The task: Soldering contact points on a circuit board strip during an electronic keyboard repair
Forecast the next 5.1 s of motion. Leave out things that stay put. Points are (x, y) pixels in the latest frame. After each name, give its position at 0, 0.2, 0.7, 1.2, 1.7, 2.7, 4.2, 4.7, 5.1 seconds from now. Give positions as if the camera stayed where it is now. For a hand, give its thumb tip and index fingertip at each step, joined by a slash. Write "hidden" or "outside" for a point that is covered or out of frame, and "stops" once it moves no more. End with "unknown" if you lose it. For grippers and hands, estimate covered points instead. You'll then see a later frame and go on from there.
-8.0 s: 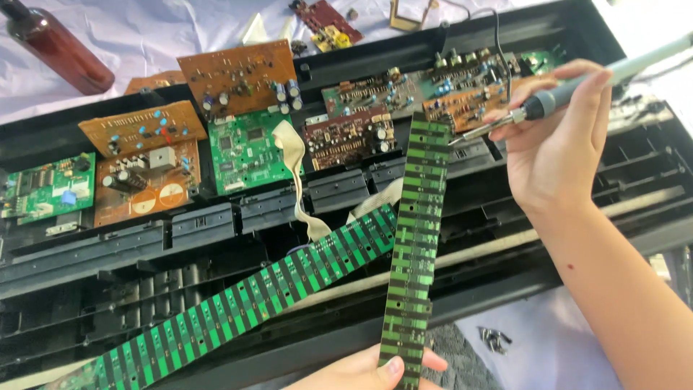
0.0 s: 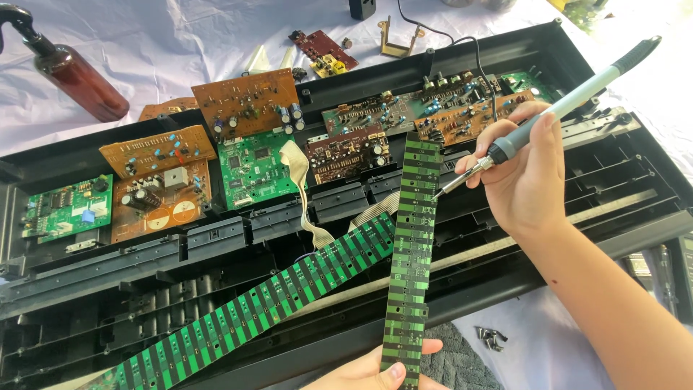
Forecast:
grey-blue soldering iron: (545, 119) (547, 119) (548, 118) (546, 119) (547, 118) (544, 119) (535, 121) stops
right hand: (546, 115)/(515, 120) (548, 116)/(516, 120) (550, 114)/(517, 119) (547, 116)/(515, 120) (546, 114)/(515, 121) (543, 118)/(510, 123) (532, 123)/(501, 130) (528, 126)/(494, 134) (533, 123)/(502, 130)

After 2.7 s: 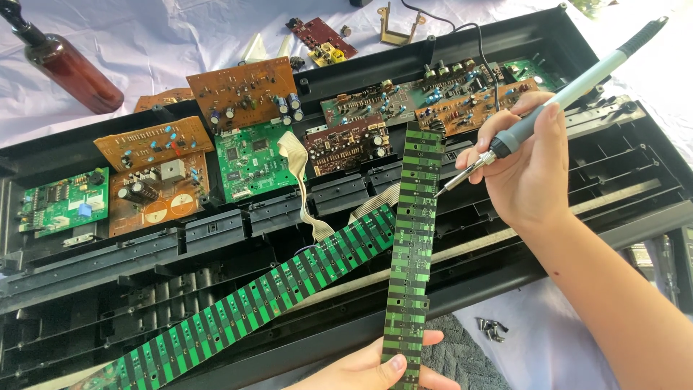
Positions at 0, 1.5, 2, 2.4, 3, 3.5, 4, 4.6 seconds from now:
grey-blue soldering iron: (550, 107) (541, 109) (535, 113) (538, 112) (536, 112) stops
right hand: (549, 106)/(515, 112) (538, 111)/(505, 119) (534, 114)/(498, 123) (539, 111)/(506, 119) (537, 113)/(501, 120) (535, 116)/(500, 123) stops

